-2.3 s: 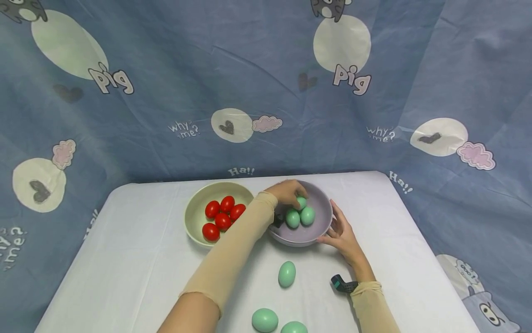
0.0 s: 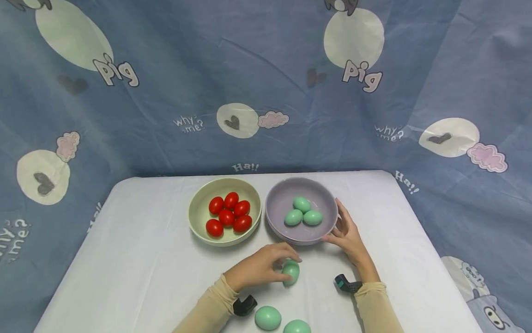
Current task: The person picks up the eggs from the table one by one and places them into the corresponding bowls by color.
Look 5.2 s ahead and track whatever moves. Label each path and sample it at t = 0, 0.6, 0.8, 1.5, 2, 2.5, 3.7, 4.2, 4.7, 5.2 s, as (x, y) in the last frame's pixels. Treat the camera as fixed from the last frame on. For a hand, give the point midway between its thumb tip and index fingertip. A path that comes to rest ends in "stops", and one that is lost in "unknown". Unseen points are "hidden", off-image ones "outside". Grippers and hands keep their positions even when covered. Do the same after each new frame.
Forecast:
mint green egg: (291, 272) (291, 274) (291, 274) (288, 267) (289, 252) (289, 229) (295, 199) (298, 201) (301, 205) (292, 207)
left hand: (290, 270) (290, 276) (290, 276) (288, 269) (285, 254) (286, 232) (292, 200) (295, 202) (297, 205) (295, 198)

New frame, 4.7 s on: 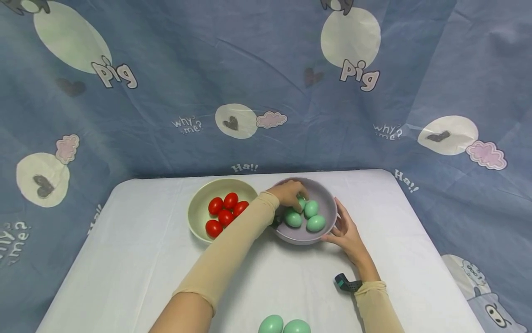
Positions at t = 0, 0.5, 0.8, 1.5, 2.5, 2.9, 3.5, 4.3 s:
mint green egg: (299, 204) (289, 210) stops
mint green egg: (271, 326) (271, 326) (271, 326) (271, 326) (272, 327) (270, 323) (264, 282) (288, 217)
left hand: (297, 205) (294, 197) (284, 210) (270, 285) (270, 330) (268, 324) (260, 283) (284, 216)

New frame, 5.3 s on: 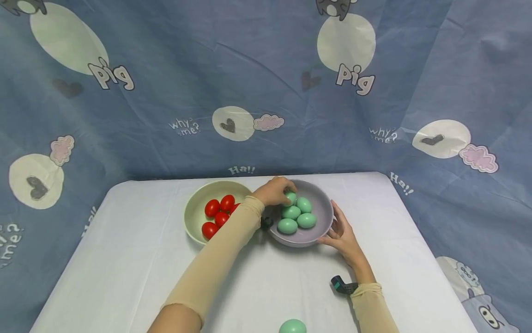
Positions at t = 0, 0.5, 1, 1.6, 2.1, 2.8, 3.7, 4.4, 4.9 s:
mint green egg: (293, 328) (293, 328) (293, 328) (293, 328) (293, 328) (290, 330) (293, 324) (288, 260) (299, 218)
left hand: (286, 197) (288, 201) (287, 194) (281, 238) (282, 289) outside (291, 329) (284, 265) (295, 221)

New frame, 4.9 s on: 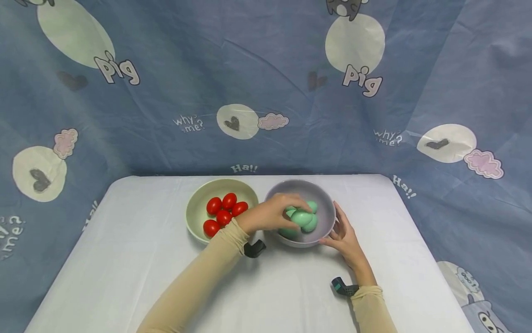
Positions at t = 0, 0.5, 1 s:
mint green egg: (302, 218) (302, 197) (309, 196)
left hand: (297, 221) (299, 199) (305, 197)

